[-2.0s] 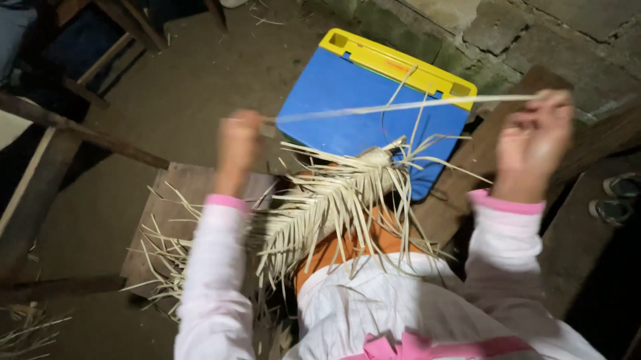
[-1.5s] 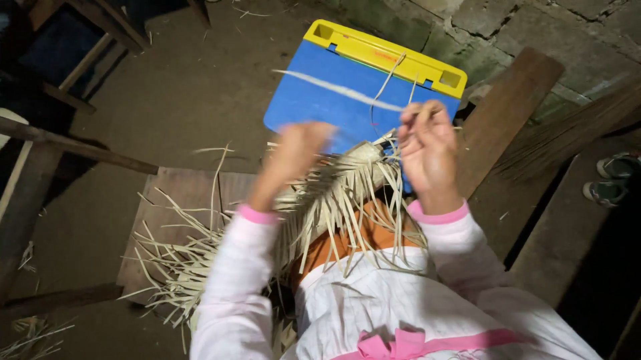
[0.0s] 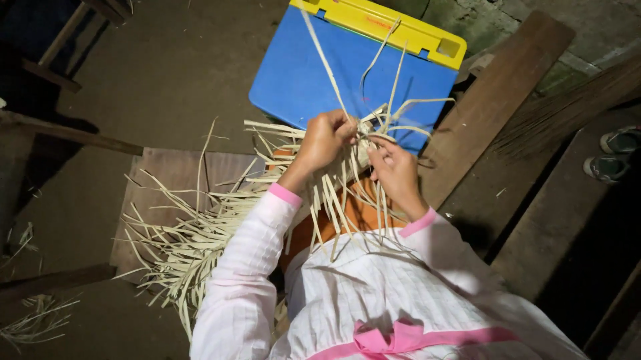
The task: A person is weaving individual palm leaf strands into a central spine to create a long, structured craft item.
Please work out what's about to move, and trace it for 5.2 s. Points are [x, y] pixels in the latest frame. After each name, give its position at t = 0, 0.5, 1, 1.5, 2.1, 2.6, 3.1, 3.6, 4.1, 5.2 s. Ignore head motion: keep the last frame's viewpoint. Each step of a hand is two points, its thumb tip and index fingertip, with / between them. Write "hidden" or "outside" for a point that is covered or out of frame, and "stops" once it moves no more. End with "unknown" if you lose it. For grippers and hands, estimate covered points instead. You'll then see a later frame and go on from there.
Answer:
long woven palm leaf piece with fringed edges: [275, 195] [272, 200] [259, 211] [259, 211] [259, 211] [259, 211] [248, 200] [265, 204] [278, 196] [250, 205]
pale palm leaf strand: [327, 65] [325, 68] [529, 148] [468, 45] [439, 106] hidden hidden hidden hidden hidden
left hand: [357, 126]/[357, 131] [352, 132]/[350, 137] [352, 224]/[363, 221] [220, 234]/[222, 224] [158, 278]/[159, 268] [186, 217]/[185, 218] [146, 236]/[151, 235] [72, 273]/[55, 280] [206, 192]/[215, 185] [133, 211]/[134, 212]
right hand: [370, 152]/[369, 140] [362, 149]/[366, 139] [525, 147]/[525, 145] [470, 84]/[471, 73] [482, 124]/[494, 119] [449, 56]/[448, 47] [315, 150]/[298, 138] [296, 236]/[273, 213] [302, 239]/[284, 216] [183, 219]/[189, 223]

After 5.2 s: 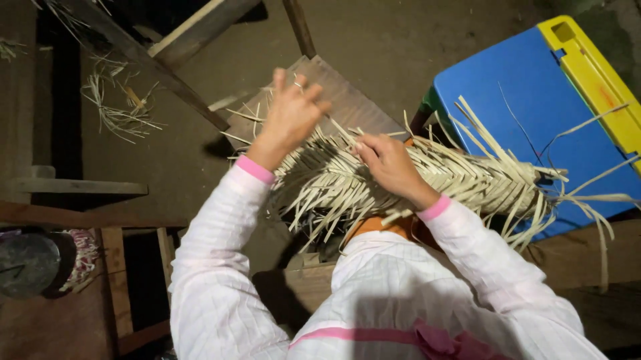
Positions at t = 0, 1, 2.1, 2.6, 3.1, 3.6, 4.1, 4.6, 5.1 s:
long woven palm leaf piece with fringed edges: [406, 180] [402, 178] [421, 184] [429, 197] [429, 197] [444, 192] [442, 193] [444, 189] [449, 187]
pale palm leaf strand: [339, 128] [375, 136] [384, 144] [371, 112] [535, 153] [607, 110] [497, 178] [489, 196] [478, 212]
left hand: [321, 108]/[320, 109] [348, 136]/[353, 141] [359, 121]/[366, 120] [458, 169]/[462, 173] [515, 104]/[566, 90] [564, 210]/[564, 212] [550, 197]/[553, 198] [540, 209]/[537, 211] [557, 216]/[551, 213]
right hand: [358, 147]/[354, 154] [384, 157]/[377, 162] [373, 169]/[367, 152] [479, 181]/[477, 180] [558, 251]/[557, 244] [549, 229]/[548, 221] [547, 211]/[554, 205] [535, 220]/[538, 214] [528, 222]/[532, 216]

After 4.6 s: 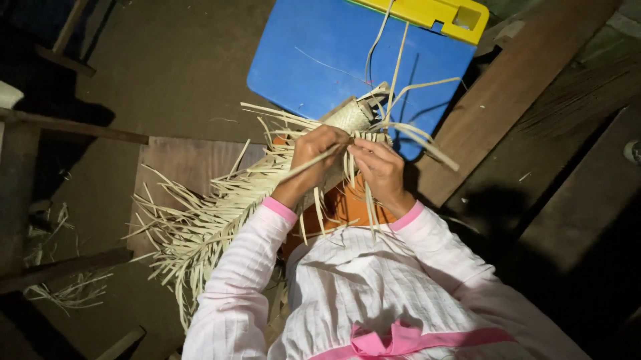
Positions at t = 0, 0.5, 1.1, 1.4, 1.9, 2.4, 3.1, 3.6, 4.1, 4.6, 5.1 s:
pale palm leaf strand: [306, 165] [304, 186] [309, 190] [311, 188] [311, 188] [311, 191] [313, 194] [316, 196] [315, 197] [318, 194] [315, 183]
left hand: [349, 141]/[347, 145] [354, 142]/[351, 142] [351, 131]/[351, 129] [351, 131]/[351, 132] [354, 135]/[352, 137] [351, 137]/[350, 136] [360, 143]/[359, 141] [357, 144]/[358, 141] [357, 148]/[358, 142] [362, 148]/[364, 139] [359, 139]/[354, 136]
right hand: [356, 151]/[348, 148] [356, 155]/[350, 151] [356, 155]/[352, 154] [356, 156]/[352, 157] [354, 159]/[351, 159] [353, 162]/[348, 161] [357, 163]/[352, 161] [357, 164]/[353, 164] [361, 167]/[356, 167] [362, 163]/[358, 165] [362, 151]/[358, 149]

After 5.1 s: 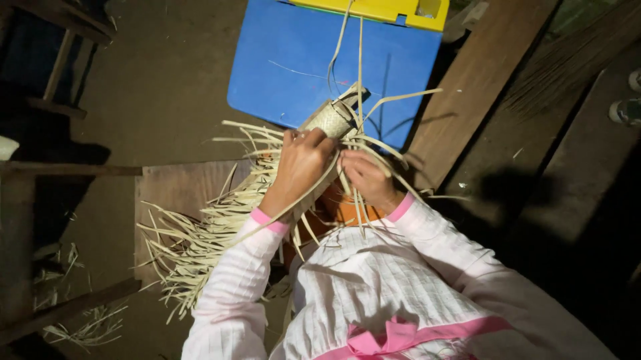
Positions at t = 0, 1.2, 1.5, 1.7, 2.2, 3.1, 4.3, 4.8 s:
long woven palm leaf piece with fringed edges: [260, 198] [268, 214] [271, 211] [276, 210] [287, 210] [292, 204] [291, 200] [292, 197]
left hand: [337, 149]/[331, 147] [335, 138]/[335, 139] [332, 134]/[330, 138] [328, 135]/[326, 139] [337, 136]/[330, 135] [360, 117]/[356, 120] [368, 123]/[353, 125] [375, 135]/[361, 139]
right hand: [342, 160]/[337, 159] [340, 123]/[343, 113] [378, 127]/[377, 125] [369, 127]/[364, 126] [351, 136]/[354, 131] [351, 144]/[356, 143] [356, 143]/[359, 136] [364, 141]/[367, 135]

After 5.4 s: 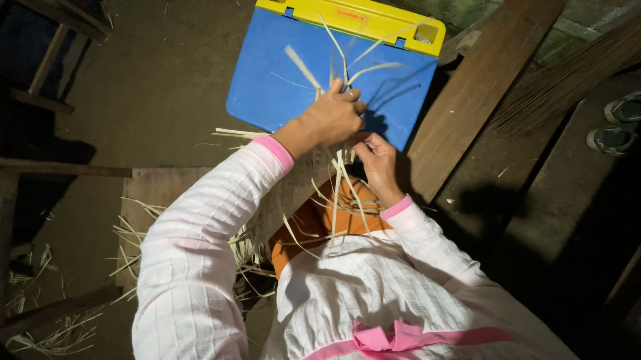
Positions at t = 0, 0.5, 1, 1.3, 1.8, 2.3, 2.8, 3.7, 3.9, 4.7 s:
long woven palm leaf piece with fringed edges: [280, 198] [281, 198] [282, 198] [282, 201] [281, 202] [277, 197] [274, 199] [268, 192] [268, 192] [276, 207]
left hand: [360, 122]/[356, 122] [367, 120]/[357, 127] [368, 137]/[354, 144] [362, 138]/[350, 148] [356, 135]/[348, 144] [353, 83]/[354, 83] [345, 57]/[338, 60] [341, 137]/[337, 138] [331, 131]/[331, 133] [352, 150]/[328, 127]
right hand: [355, 145]/[354, 142] [357, 146]/[357, 144] [361, 139]/[357, 138] [360, 143]/[357, 137] [358, 140]/[357, 138] [363, 146]/[360, 141] [365, 146]/[360, 143] [367, 136]/[363, 136] [365, 135]/[359, 136] [357, 140]/[359, 135]

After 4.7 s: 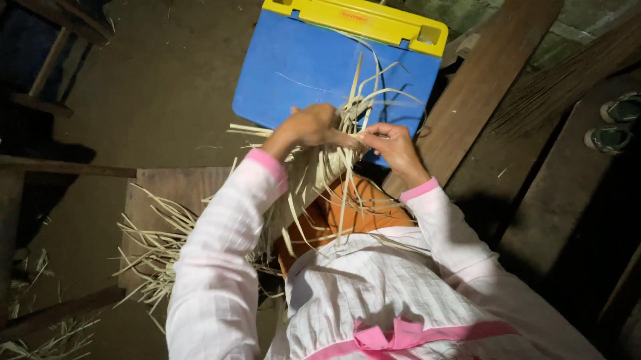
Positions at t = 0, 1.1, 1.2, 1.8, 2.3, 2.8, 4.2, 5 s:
left hand: [357, 148]/[333, 126] [353, 137]/[345, 138] [353, 137]/[347, 138] [352, 137]/[341, 139] [349, 138]/[337, 136] [345, 142]/[336, 141] [313, 136]/[319, 133] [313, 138]/[317, 140]
right hand: [361, 139]/[363, 134] [357, 151]/[356, 147] [363, 148]/[361, 145] [365, 129]/[363, 127] [358, 124]/[362, 119] [356, 130]/[361, 128] [326, 129]/[331, 122] [333, 122]/[335, 120]

